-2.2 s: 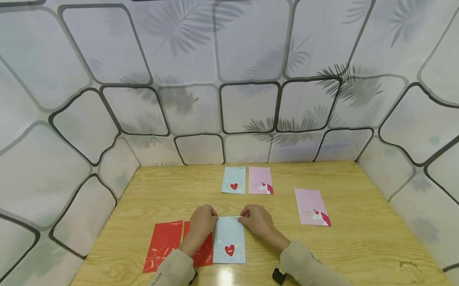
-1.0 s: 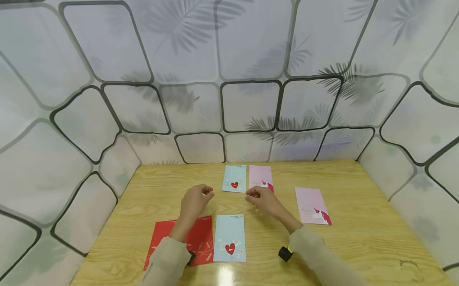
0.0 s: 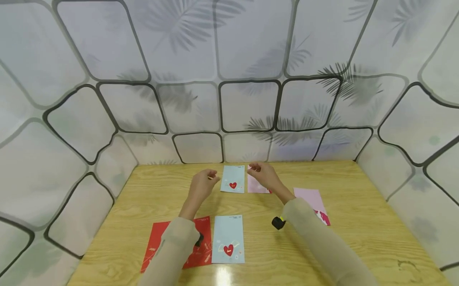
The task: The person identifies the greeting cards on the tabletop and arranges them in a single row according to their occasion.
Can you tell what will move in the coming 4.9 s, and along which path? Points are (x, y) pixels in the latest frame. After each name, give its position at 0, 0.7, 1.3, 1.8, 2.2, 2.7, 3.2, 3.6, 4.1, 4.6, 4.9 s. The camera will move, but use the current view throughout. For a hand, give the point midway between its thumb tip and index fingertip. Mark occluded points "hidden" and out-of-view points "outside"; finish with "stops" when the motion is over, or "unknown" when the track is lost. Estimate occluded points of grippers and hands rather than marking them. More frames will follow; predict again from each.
light blue card with red heart: (233, 179) (233, 179) (233, 179) (233, 179) (232, 177) (230, 174) (233, 166) (237, 172) (246, 179) (256, 189) (262, 198)
left hand: (218, 175) (221, 176) (221, 181) (221, 184) (221, 185) (220, 170) (220, 156) (224, 154) (234, 159) (243, 169) (248, 176)
right hand: (248, 168) (248, 165) (245, 168) (242, 175) (240, 164) (238, 161) (243, 152) (247, 154) (257, 162) (267, 169) (271, 175)

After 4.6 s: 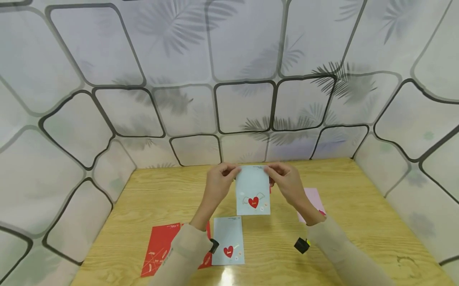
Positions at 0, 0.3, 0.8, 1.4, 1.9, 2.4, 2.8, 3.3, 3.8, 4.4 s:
light blue card with red heart: (253, 190) (259, 198) (264, 209) (264, 222) (266, 229) (264, 235) stops
left hand: (240, 170) (246, 176) (250, 187) (252, 199) (253, 207) (252, 213) (250, 214) (249, 215) stops
right hand: (264, 169) (269, 175) (273, 187) (273, 199) (274, 206) (272, 213) (271, 215) stops

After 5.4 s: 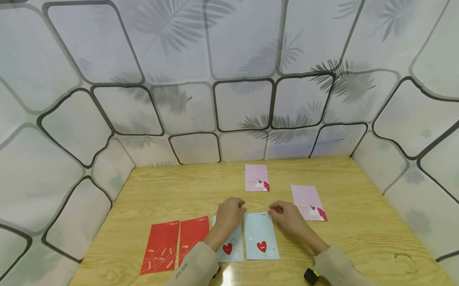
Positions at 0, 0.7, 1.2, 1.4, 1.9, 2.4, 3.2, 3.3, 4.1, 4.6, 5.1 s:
left hand: (245, 207) (254, 195) (261, 189) (264, 189) (272, 188) (280, 189) (291, 197) (293, 199) (296, 204) stops
right hand: (269, 210) (280, 201) (290, 196) (294, 194) (308, 190) (319, 188) (318, 188) (317, 188) (316, 187) stops

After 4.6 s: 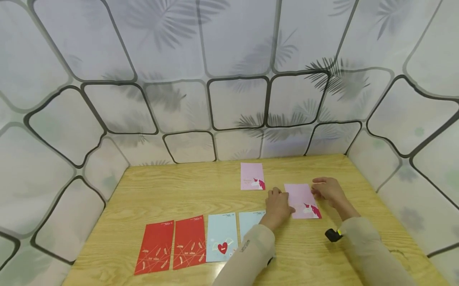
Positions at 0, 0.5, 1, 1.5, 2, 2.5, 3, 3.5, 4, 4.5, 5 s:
pink unicorn card: (303, 201) (302, 201) (302, 200) (310, 196) (315, 211) (311, 226) (304, 232) (298, 232) (295, 230) stops
left hand: (292, 202) (291, 203) (288, 192) (293, 173) (294, 182) (290, 198) (285, 205) (281, 206) (278, 207) (277, 208) (276, 210)
right hand: (313, 183) (310, 182) (309, 177) (318, 172) (320, 181) (314, 196) (308, 203) (303, 205) (300, 205) (299, 206) (298, 209)

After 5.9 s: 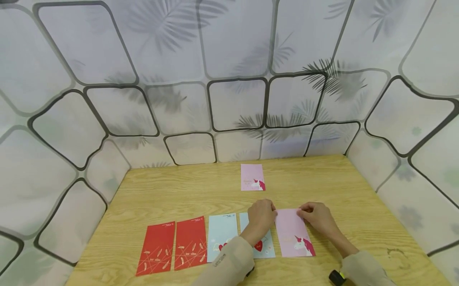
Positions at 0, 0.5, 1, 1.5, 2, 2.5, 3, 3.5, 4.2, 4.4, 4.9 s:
left hand: (275, 212) (275, 212) (274, 212) (271, 204) (248, 187) (237, 180) (237, 177) (239, 178) (242, 181) stops
right hand: (298, 211) (297, 212) (297, 212) (300, 206) (297, 189) (283, 180) (269, 172) (263, 168) (258, 172) (258, 168) (261, 164)

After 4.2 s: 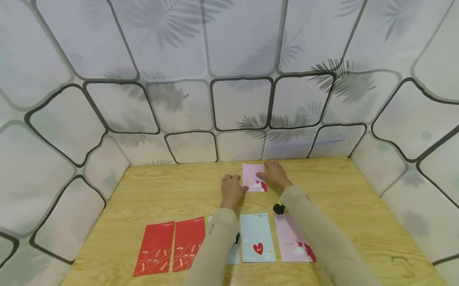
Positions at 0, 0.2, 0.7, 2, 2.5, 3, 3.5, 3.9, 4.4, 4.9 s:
pink unicorn card: (254, 178) (254, 178) (255, 177) (263, 182) (272, 186) (285, 192) (299, 199) (308, 205) (318, 213) (327, 220)
left hand: (243, 182) (244, 182) (244, 182) (250, 161) (258, 163) (269, 169) (282, 175) (291, 181) (300, 187) (307, 196)
right hand: (260, 173) (260, 169) (264, 164) (273, 163) (282, 165) (294, 169) (307, 175) (316, 180) (326, 187) (332, 193)

